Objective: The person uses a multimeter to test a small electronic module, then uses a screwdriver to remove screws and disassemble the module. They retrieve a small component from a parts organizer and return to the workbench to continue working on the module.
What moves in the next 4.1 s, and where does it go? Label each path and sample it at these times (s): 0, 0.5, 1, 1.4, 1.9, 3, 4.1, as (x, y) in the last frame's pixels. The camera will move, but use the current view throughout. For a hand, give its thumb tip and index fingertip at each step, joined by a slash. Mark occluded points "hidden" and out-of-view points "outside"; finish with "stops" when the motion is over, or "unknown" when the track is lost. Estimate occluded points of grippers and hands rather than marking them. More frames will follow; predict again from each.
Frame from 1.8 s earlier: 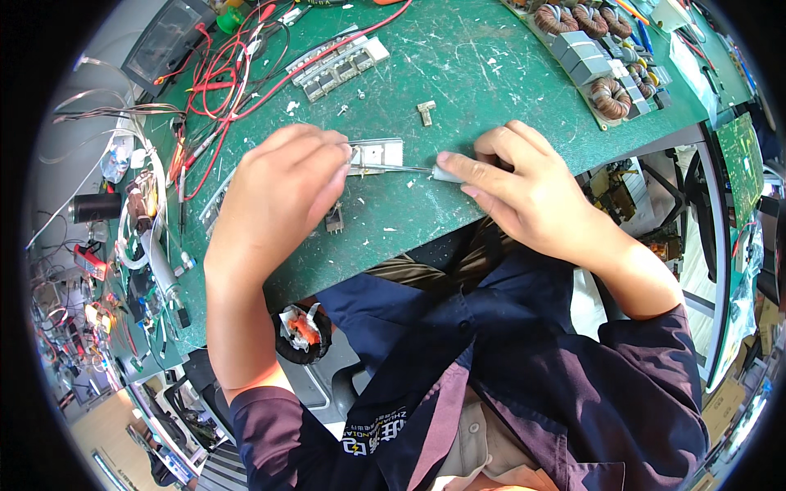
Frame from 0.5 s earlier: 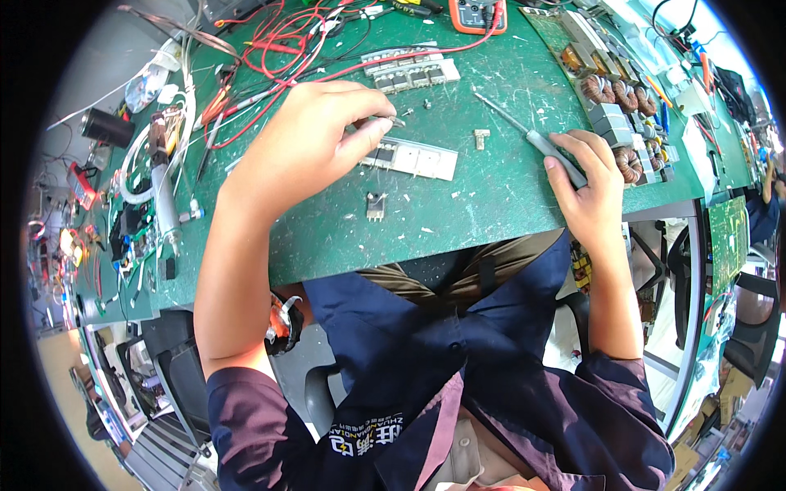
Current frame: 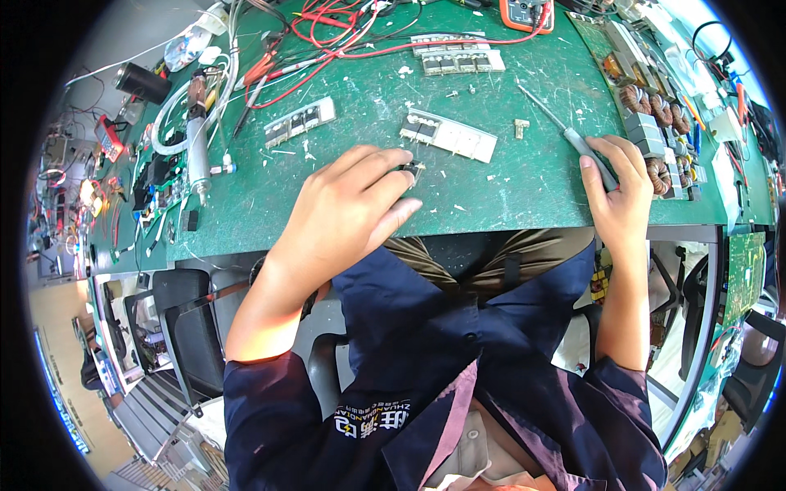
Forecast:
gray-handled screwdriver: (572, 136) (563, 149) hidden hidden hidden hidden (523, 119)
black transistor with short legs: (409, 169) (405, 179) (408, 160) (409, 100) (433, 82) (248, 200) hidden
small metal clip: (412, 170) (411, 167) (411, 164) (398, 103) (379, 108) (394, 171) (394, 171)
left hand: (406, 198)/(404, 180) (402, 210)/(402, 183) (386, 187)/(377, 165) (380, 129)/(367, 94) (387, 127)/(377, 102) (220, 247)/(201, 240) (181, 267)/(171, 259)
right hand: (589, 157)/(594, 140) (589, 170)/(596, 149) (494, 129)/(486, 93) (395, 97)/(392, 108) (432, 78)/(423, 82) (380, 174)/(369, 127) (482, 13)/(463, 1)

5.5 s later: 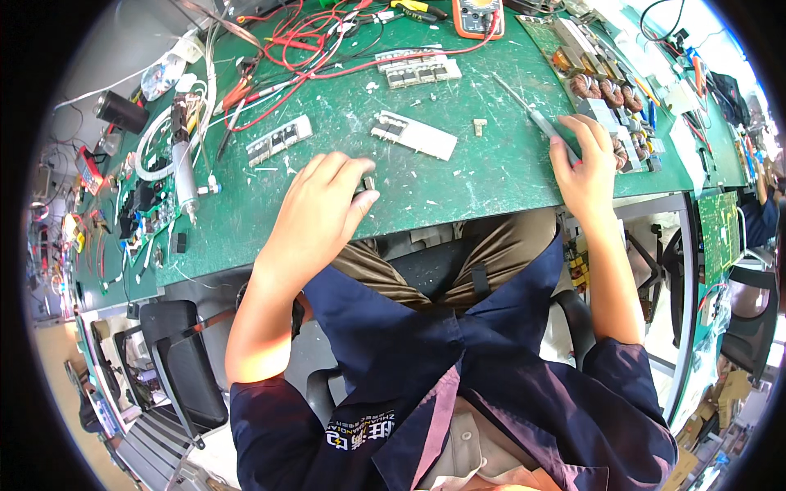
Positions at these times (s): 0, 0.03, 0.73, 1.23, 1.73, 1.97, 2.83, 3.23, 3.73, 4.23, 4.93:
gray-handled screwdriver: (538, 119) (536, 118) (558, 196) (558, 196) hidden hidden hidden hidden hidden hidden hidden
left hand: (370, 195)/(370, 164) (369, 199)/(368, 162) (371, 469)/(364, 462) outside outside outside outside outside outside outside (111, 459)/(112, 459)
right hand: (558, 138)/(562, 118) (558, 138)/(562, 119) (584, 209)/(593, 196) (341, 441)/(325, 442) (284, 474)/(279, 473) outside outside outside outside (122, 467)/(123, 465) (103, 452)/(103, 452)

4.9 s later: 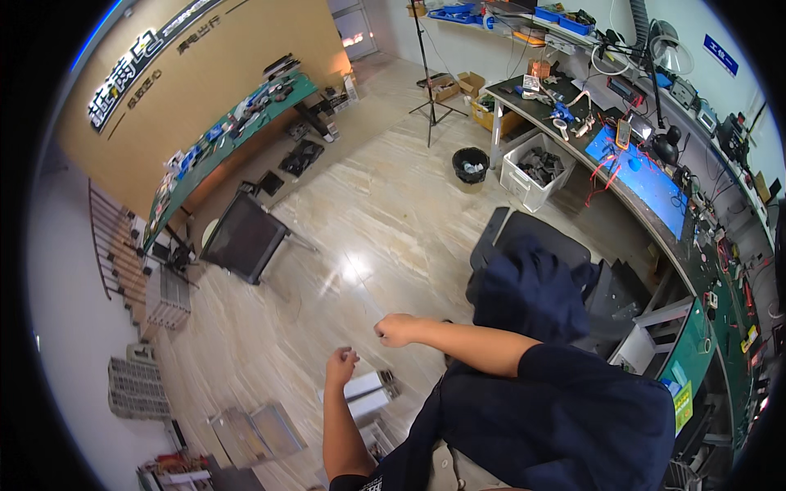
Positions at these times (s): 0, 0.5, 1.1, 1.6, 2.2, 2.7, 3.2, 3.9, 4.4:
left hand: (351, 354)/(350, 353) (331, 274)/(333, 281) (302, 109)/(302, 114) (329, 98)/(329, 102) (351, 39)/(351, 41) (375, 20)/(376, 23) (392, 19)/(391, 21) (427, 9)/(426, 11) (431, 6)/(430, 7)
right hand: (383, 340)/(382, 335) (345, 167)/(347, 168) (411, 137)/(410, 140) (384, 64)/(387, 66) (395, 13)/(396, 14) outside outside outside outside

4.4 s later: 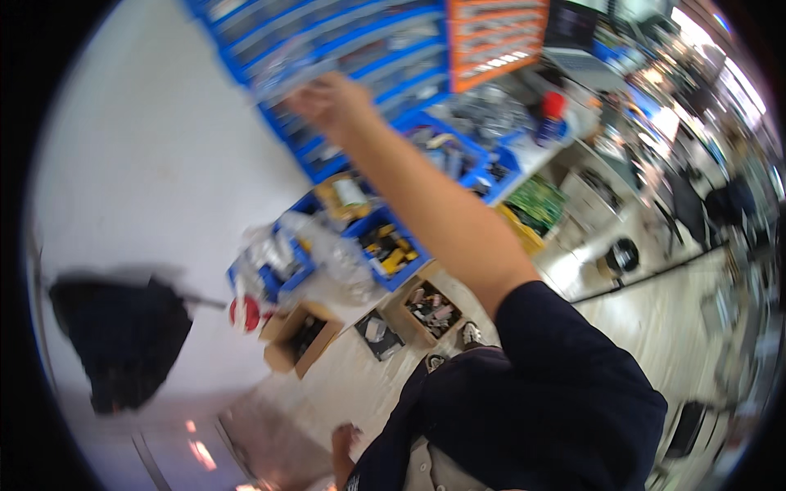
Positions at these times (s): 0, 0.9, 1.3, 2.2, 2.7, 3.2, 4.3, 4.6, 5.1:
clear plastic drawer: (289, 76) (187, 197) (188, 197) (188, 191) (189, 193) (187, 196) (188, 207) stops
small clear zip bag: hidden (173, 186) (159, 196) (167, 198) (156, 195) (160, 193) (163, 205) (166, 211) (154, 225)
left hand: (353, 418)/(358, 422) (176, 200)/(152, 195) (149, 152)/(143, 181) (175, 146)/(167, 185) (177, 175)/(168, 203) (173, 165)/(168, 187) (194, 174)/(169, 198) (194, 154)/(159, 188) (170, 150)/(161, 199)
right hand: (308, 80)/(297, 87) (196, 196)/(196, 203) (206, 199)/(209, 212) (208, 192)/(210, 207) stops

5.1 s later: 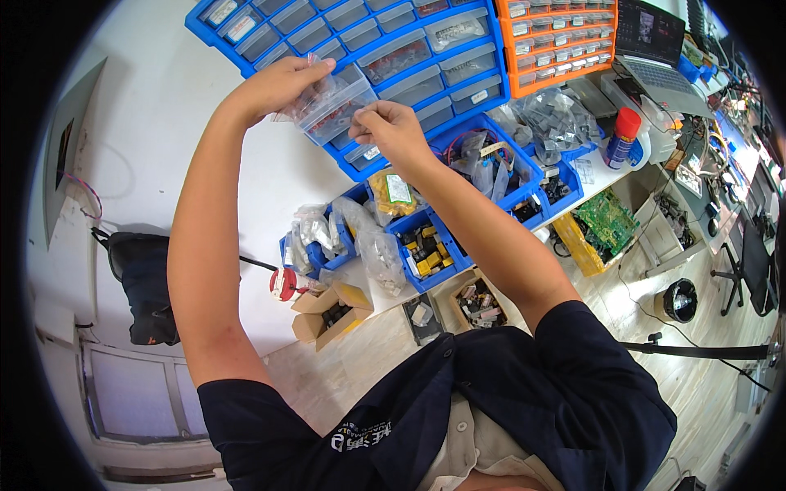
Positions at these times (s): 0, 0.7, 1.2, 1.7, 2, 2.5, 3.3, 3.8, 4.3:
black transistor with long legs: hidden hidden hidden hidden (254, 94) (289, 202) outside hidden hidden
left hand: (337, 65)/(320, 86) (286, 66)/(298, 63) (310, 97)/(319, 103) (310, 96)/(310, 97) (255, 91)/(255, 95) (280, 197)/(288, 195) (563, 452)/(581, 448) unknown

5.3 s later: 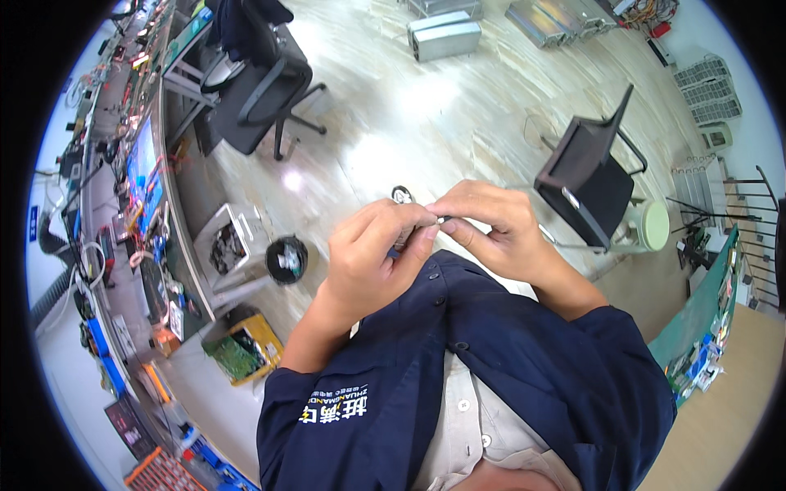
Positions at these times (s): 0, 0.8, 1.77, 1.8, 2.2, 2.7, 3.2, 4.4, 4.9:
black transistor with short legs: (442, 220) outside outside outside outside outside outside hidden hidden
left hand: (422, 229)/(421, 219) outside outside outside outside outside outside outside outside
right hand: (442, 227)/(430, 210) outside outside outside outside outside outside outside outside

